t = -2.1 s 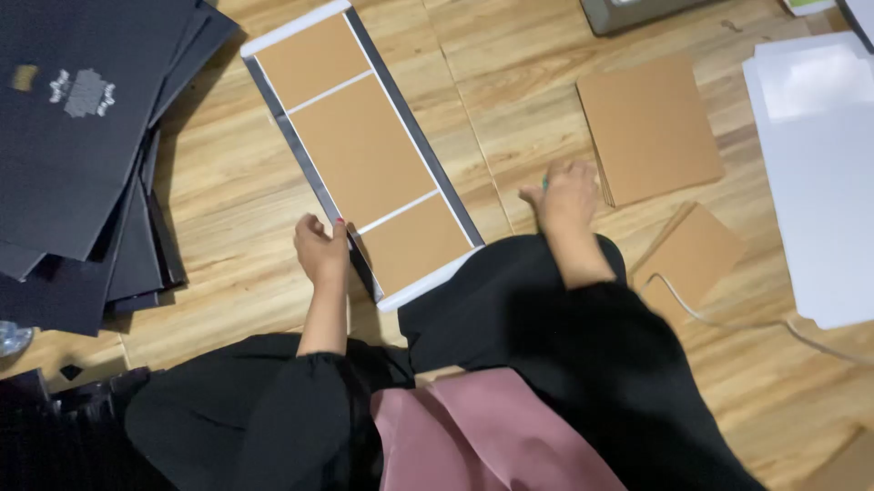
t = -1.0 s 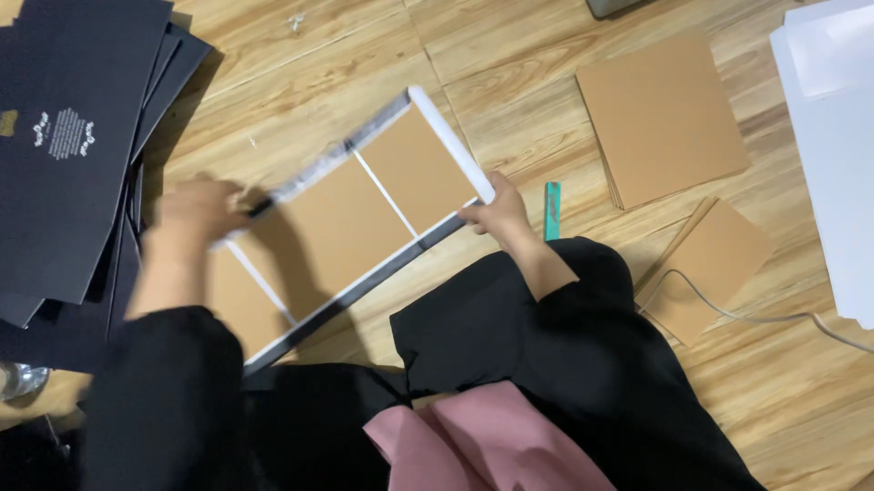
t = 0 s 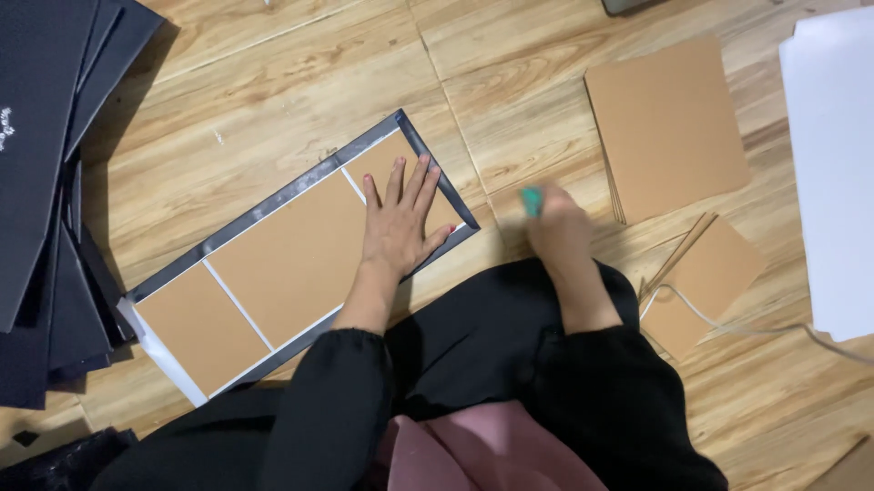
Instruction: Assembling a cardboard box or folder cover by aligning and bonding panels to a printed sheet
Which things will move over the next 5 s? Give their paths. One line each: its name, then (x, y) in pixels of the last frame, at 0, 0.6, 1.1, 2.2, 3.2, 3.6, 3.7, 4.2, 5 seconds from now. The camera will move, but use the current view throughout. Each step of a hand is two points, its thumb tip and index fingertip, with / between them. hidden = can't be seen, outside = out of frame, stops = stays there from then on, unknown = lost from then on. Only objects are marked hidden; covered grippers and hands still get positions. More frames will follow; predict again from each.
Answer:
black three-panel cover with cardboard lining: (300, 256) (294, 255) (296, 258) (306, 241) (210, 140) (218, 177) (261, 227) (295, 256) (289, 255)
small teal creasing tool: (533, 203) (398, 140) (455, 217) (467, 255) (551, 205) (546, 183) (546, 183) (546, 183) (458, 156)
left hand: (450, 226)/(436, 169) (445, 227)/(432, 176) (437, 226)/(436, 170) (441, 239)/(465, 197) (163, 113)/(146, 90) outside (36, 247)/outside (398, 257)/(416, 171) (389, 238)/(424, 178)
right hand: (530, 209)/(538, 193) (416, 149)/(402, 135) (472, 225)/(466, 215) (482, 251)/(468, 239) (577, 163)/(545, 158) (518, 177)/(502, 161) (475, 211)/(486, 184) (450, 224)/(450, 183) (461, 169)/(467, 142)

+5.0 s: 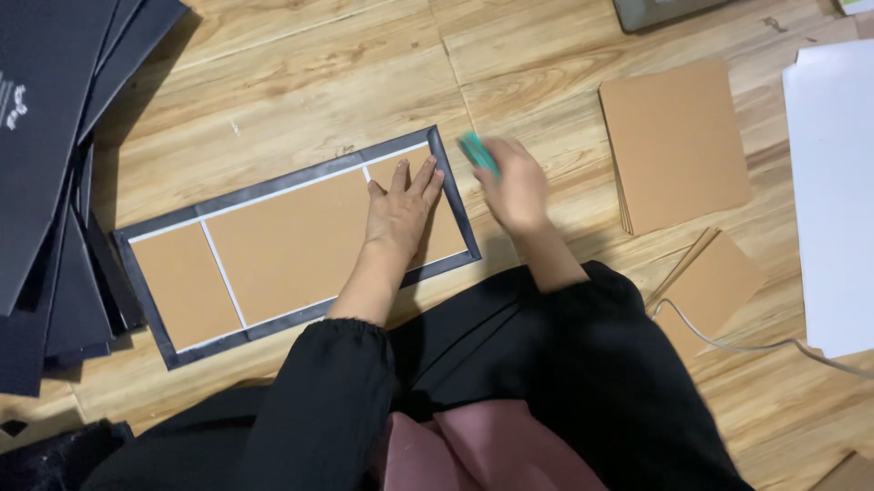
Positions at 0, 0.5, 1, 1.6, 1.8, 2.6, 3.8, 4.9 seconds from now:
black three-panel cover with cardboard lining: (300, 245) (300, 245) (300, 247) (305, 245) (301, 244) (309, 247) (339, 288) outside
small teal creasing tool: (478, 153) (468, 201) (471, 218) (444, 215) (459, 271) (500, 163) (565, 178) (555, 177)
left hand: (400, 233)/(438, 175) (407, 221)/(443, 174) (408, 223)/(443, 173) (413, 185)/(417, 162) (405, 233)/(391, 198) (409, 297)/(385, 260) (304, 287)/(284, 235) outside
right hand: (476, 167)/(483, 141) (474, 213)/(472, 194) (477, 233)/(482, 219) (459, 226)/(445, 206) (468, 281)/(465, 249) (487, 168)/(496, 139) (549, 196)/(574, 166) (547, 182)/(574, 174)

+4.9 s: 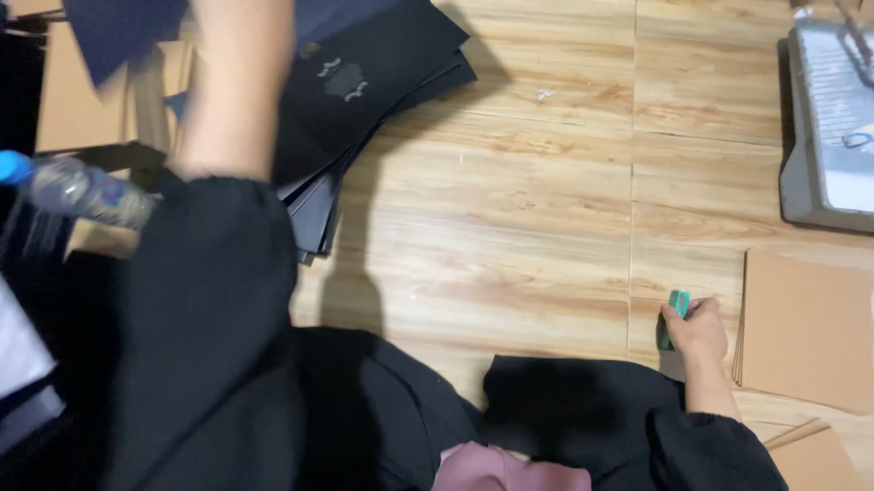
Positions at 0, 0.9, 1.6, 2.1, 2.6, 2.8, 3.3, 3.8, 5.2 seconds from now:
black three-panel cover with cardboard lining: (137, 27) (328, 84) (285, 138) (304, 116) (313, 126) (310, 127) (333, 176) (443, 298) (527, 292)
small teal creasing tool: (679, 304) (680, 327) (668, 296) (645, 300) (649, 308) (652, 312) (660, 304) (669, 318) (669, 318)
left hand: (297, 33)/outside (251, 134)/(220, 149) (221, 221)/(183, 226) (258, 203)/(195, 204) (358, 167)/(310, 128) (378, 153)/(323, 118) (359, 233)/(344, 195) (437, 349)/(468, 340) (618, 361)/(590, 256)
right hand: (667, 306)/(694, 312) (673, 307)/(697, 317) (662, 291)/(680, 291) (642, 315)/(658, 294) (640, 315)/(658, 301) (640, 312)/(661, 302) (646, 298)/(683, 285) (588, 322)/(589, 301) (622, 366)/(633, 326)

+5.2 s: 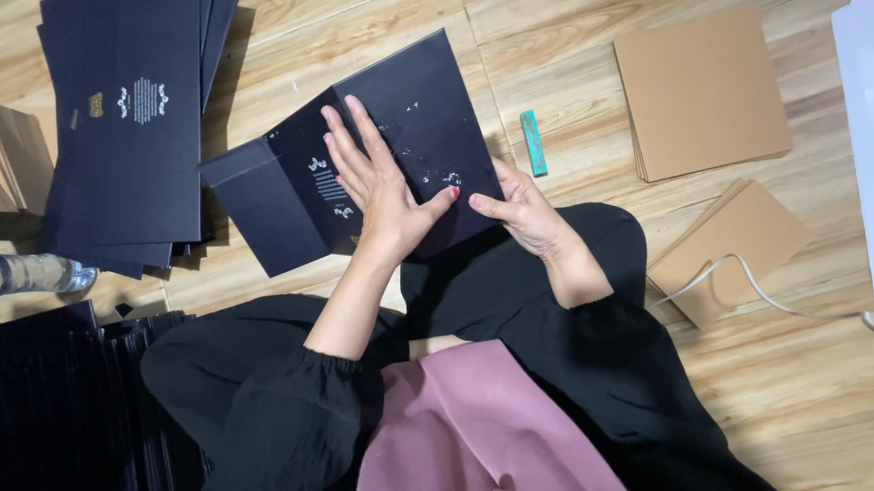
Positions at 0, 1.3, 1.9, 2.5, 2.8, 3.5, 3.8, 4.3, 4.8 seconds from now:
black three-panel cover with cardboard lining: (348, 170) (340, 170) (337, 177) (353, 176) (364, 169) (401, 170) (405, 172) (407, 178) (174, 82)
left hand: (459, 195)/(349, 97) (452, 190)/(347, 99) (438, 192)/(348, 104) (275, 241)/(293, 251) (258, 258)/(261, 253) (267, 234)/(259, 243) (292, 233)/(266, 244) (269, 216)/(268, 219) outside
right hand: (463, 199)/(458, 155) (461, 192)/(451, 152) (459, 193)/(449, 154) (469, 176)/(466, 135) (480, 168)/(481, 134) (505, 170)/(513, 145) (512, 162)/(519, 140) (534, 149)/(538, 133) outside

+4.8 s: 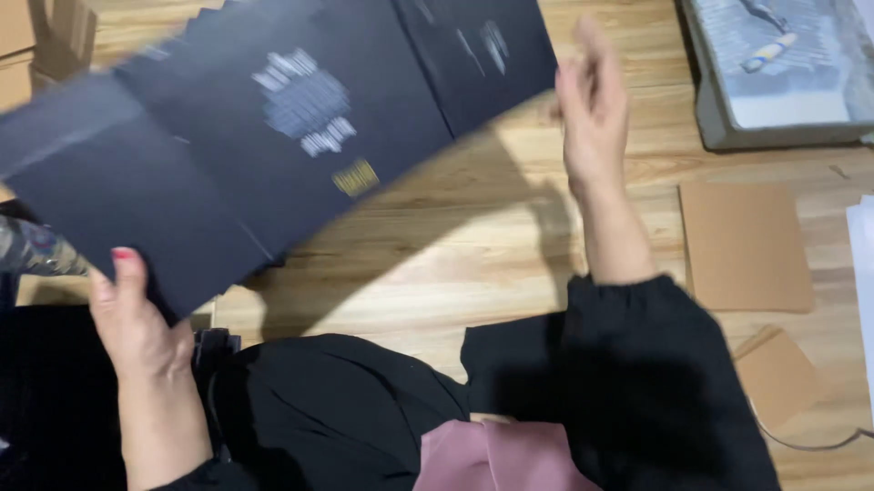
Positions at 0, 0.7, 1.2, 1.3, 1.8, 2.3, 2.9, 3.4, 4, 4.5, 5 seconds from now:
black three-panel cover with cardboard lining: (287, 116) (242, 147) (236, 131) (236, 131) (236, 131) (236, 131) (212, 132) (224, 121) stops
small teal creasing tool: (606, 240) (604, 234) (741, 216) (747, 217) (723, 244) (657, 222) (620, 191) (618, 244) (649, 290) (654, 267) hidden
left hand: (128, 248)/(107, 217) (324, 239)/(256, 191) (306, 236)/(256, 193) (346, 244)/(289, 201) (312, 271)/(257, 221) (313, 201)/(270, 154) (312, 134)/(249, 82) (216, 415)/(108, 429) outside (238, 478)/(203, 460) (279, 333)/(260, 314)
right hand: (562, 75)/(578, 40) (592, 249)/(610, 222) (757, 228)/(745, 205) (768, 232)/(753, 203) (745, 240)/(723, 220) (690, 216)/(667, 204) (654, 197)/(630, 191) (607, 219)/(612, 213) (635, 234)/(634, 235) (646, 248)/(648, 247) (657, 230)/(692, 224)

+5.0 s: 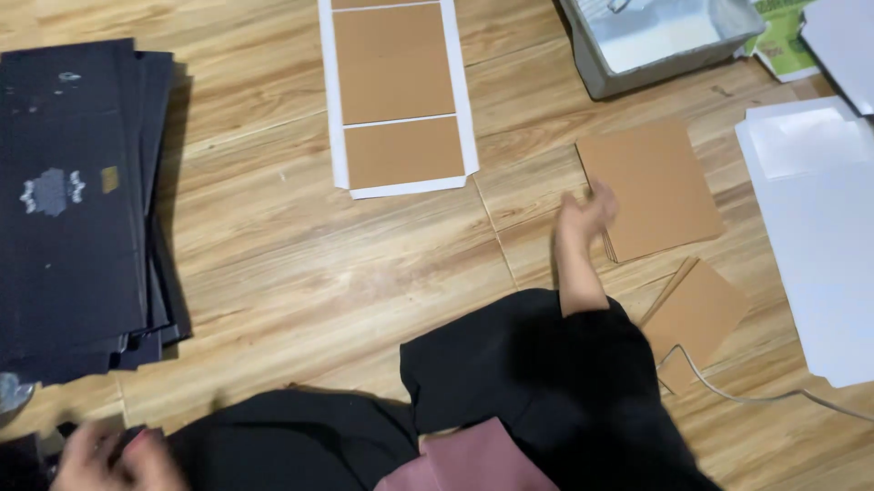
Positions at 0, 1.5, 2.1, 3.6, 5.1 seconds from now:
white-edged sheet with three cardboard panels: (396, 75) (371, 207) (362, 218) (354, 216) (370, 215)
left hand: (173, 434)/(141, 423) (350, 257)/(314, 227) (364, 217)/(354, 176) (356, 181)/(392, 140) outside
right hand: (565, 195)/(595, 181) (436, 180)/(440, 98) (443, 265)/(477, 223) (410, 250)/(435, 207) (421, 246)/(405, 180)

